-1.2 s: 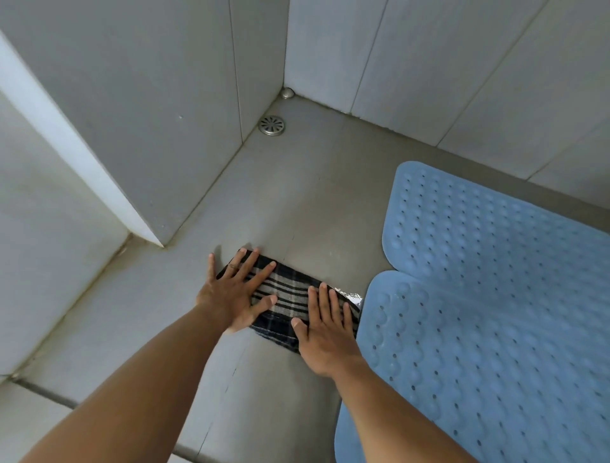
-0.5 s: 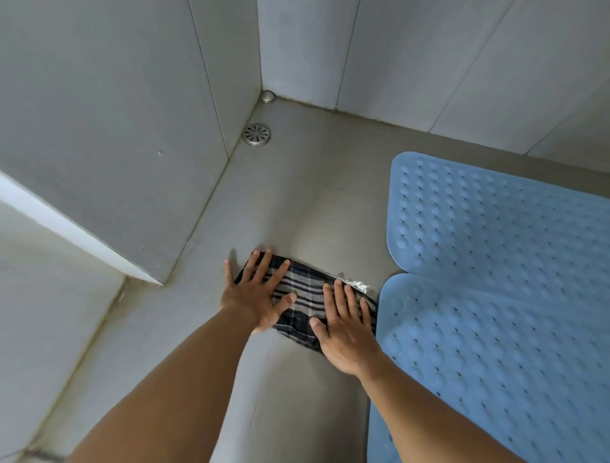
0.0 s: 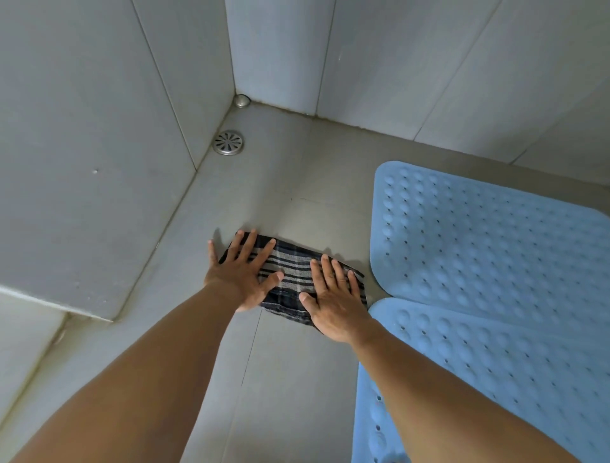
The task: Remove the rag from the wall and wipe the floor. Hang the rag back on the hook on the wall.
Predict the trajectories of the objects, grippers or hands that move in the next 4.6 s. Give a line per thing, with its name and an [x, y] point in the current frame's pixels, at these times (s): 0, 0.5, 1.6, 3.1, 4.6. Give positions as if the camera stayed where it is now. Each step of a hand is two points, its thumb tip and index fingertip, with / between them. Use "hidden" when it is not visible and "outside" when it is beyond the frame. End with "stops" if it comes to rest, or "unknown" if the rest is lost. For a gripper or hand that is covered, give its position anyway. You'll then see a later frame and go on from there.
dark plaid rag: [293, 278] [310, 227] [319, 194] [329, 154] hidden
left hand: [280, 273]/[272, 238] [302, 218]/[292, 192] [311, 189]/[299, 166] [306, 132]/[302, 132] unknown
right hand: [305, 290]/[315, 258] [323, 235]/[331, 210] [334, 194]/[341, 175] [354, 144]/[355, 140] unknown

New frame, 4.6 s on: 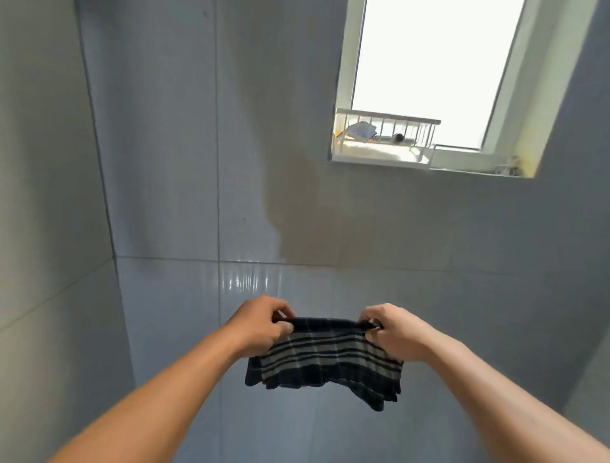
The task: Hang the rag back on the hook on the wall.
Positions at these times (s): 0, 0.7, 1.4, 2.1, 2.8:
dark plaid rag: [325, 356] [523, 349] outside outside outside
left hand: [290, 325]/[295, 325] [459, 284]/[471, 288] outside outside outside
right hand: [374, 332]/[362, 335] outside outside outside outside

